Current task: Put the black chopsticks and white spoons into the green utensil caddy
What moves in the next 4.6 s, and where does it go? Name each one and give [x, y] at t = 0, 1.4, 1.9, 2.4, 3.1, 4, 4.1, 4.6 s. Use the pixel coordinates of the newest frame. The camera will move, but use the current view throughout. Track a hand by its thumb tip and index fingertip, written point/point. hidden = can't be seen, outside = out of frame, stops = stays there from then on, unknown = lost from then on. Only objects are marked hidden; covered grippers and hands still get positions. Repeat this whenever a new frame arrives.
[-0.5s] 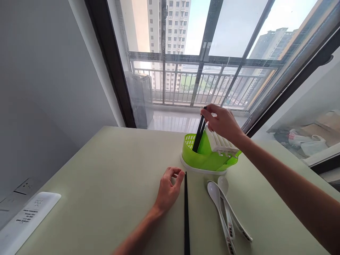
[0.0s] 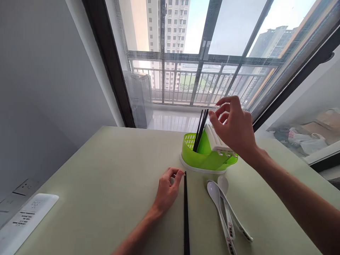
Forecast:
black chopsticks: [186, 214] [186, 208] [186, 212] [185, 211] [187, 216] [193, 212] [194, 211] [194, 199]
left hand: [182, 171]/[185, 176] [176, 165]/[179, 173] [176, 166]/[179, 172] [176, 165]/[179, 173] [176, 166]/[179, 173] [193, 182]/[193, 192] [194, 183]/[193, 194] [183, 169]/[185, 177]
right hand: [210, 114]/[215, 106] [189, 207]/[188, 210] [191, 217]/[190, 219] [189, 217]/[190, 221] [188, 216]/[190, 222] [191, 212]/[200, 225] [193, 212]/[201, 224] [196, 204]/[200, 221]

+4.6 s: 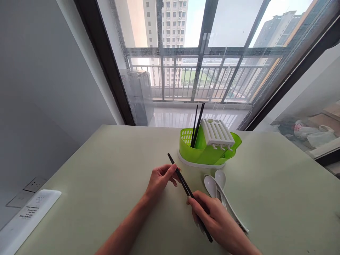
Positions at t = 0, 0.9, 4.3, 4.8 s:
black chopsticks: [189, 193] [192, 183] hidden hidden
left hand: [178, 165]/[181, 172] [177, 165]/[180, 170] [164, 143]/[160, 145] [164, 147]/[161, 147]
right hand: [189, 198]/[194, 215] [200, 191]/[193, 193] unknown

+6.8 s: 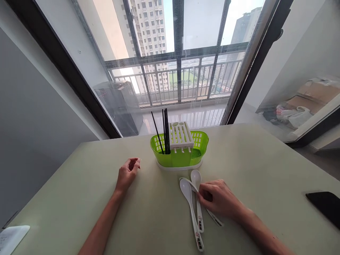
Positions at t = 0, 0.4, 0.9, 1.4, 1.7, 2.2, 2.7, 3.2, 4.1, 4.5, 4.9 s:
white spoon: [199, 196] [202, 191] [210, 198] [134, 152] [143, 143] [164, 150] [164, 154] stops
white spoon: [192, 210] [192, 210] [192, 210] [192, 210] [192, 210] [192, 210] [192, 210] [195, 213] [136, 133] [152, 145] [157, 148]
left hand: [141, 160]/[140, 161] [154, 166]/[154, 167] [199, 179]/[194, 189] [119, 154]/[125, 156] [132, 145]/[134, 141] [156, 156]/[165, 146] [157, 166]/[152, 154] [189, 187]/[188, 188] [121, 130]/[121, 124] [147, 147]/[149, 143] [153, 151]/[156, 147]
right hand: [200, 195]/[207, 201] [199, 186]/[207, 195] [203, 192]/[214, 202] [207, 179]/[209, 192] [206, 181]/[209, 192] [205, 184]/[208, 193] stops

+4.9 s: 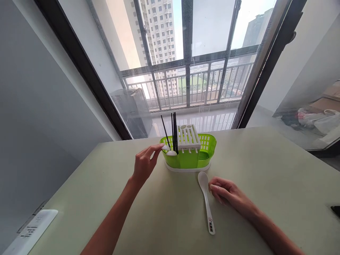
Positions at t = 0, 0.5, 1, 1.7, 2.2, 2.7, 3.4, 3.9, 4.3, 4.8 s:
white spoon: [165, 147] [220, 137] stops
white spoon: [207, 200] [207, 200] [208, 204] [174, 158] [154, 135] [160, 144] [211, 133] stops
green utensil caddy: [189, 152] [189, 152] [189, 152] [189, 152] [189, 152] [189, 152] [189, 152] [187, 151] [206, 145] [230, 140]
left hand: [162, 150]/[164, 146] [159, 160]/[160, 152] [215, 194]/[206, 175] [162, 154]/[164, 145] [147, 135]/[149, 132] [158, 143]/[161, 141] [139, 163]/[139, 162] [142, 166]/[143, 165] stops
right hand: [210, 185]/[213, 195] [210, 185]/[212, 194] [215, 178]/[218, 189] [217, 175]/[222, 185] [217, 175]/[221, 186] [216, 175]/[221, 186] [216, 177]/[216, 168] [203, 165]/[203, 157] [222, 158]/[223, 149] [247, 151]/[250, 146]

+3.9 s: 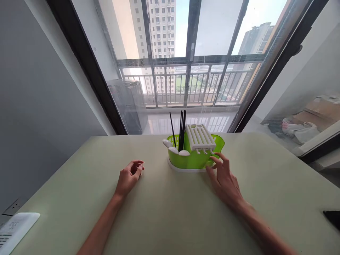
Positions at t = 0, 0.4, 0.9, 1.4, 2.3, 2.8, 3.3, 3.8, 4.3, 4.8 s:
green utensil caddy: [194, 152] [212, 147] [235, 144] [239, 142] stops
left hand: [143, 165]/[144, 164] [144, 166]/[145, 165] [144, 167]/[144, 166] [147, 169]/[148, 168] [181, 169]/[183, 169] [180, 170]/[183, 170] [180, 172]/[183, 171] [181, 172]/[184, 171] [184, 173]/[186, 171] [184, 174]/[187, 169]
right hand: [210, 167]/[209, 159] [227, 160]/[228, 152] [250, 156]/[252, 150] [241, 175]/[242, 169] [184, 167]/[183, 169] [184, 168]/[183, 170] [184, 169]/[183, 172] [184, 168]/[184, 171] [185, 165]/[185, 174] [185, 165]/[188, 176]

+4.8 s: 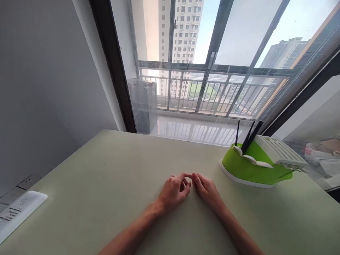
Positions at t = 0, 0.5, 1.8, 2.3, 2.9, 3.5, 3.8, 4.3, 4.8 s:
right hand: [193, 175]/[195, 187] [192, 175]/[194, 188] [192, 174]/[195, 188] [192, 175]/[195, 188] [191, 174]/[191, 188] [191, 174]/[191, 187] [191, 174]/[192, 187] [191, 174]/[193, 186] [198, 172]/[195, 174]

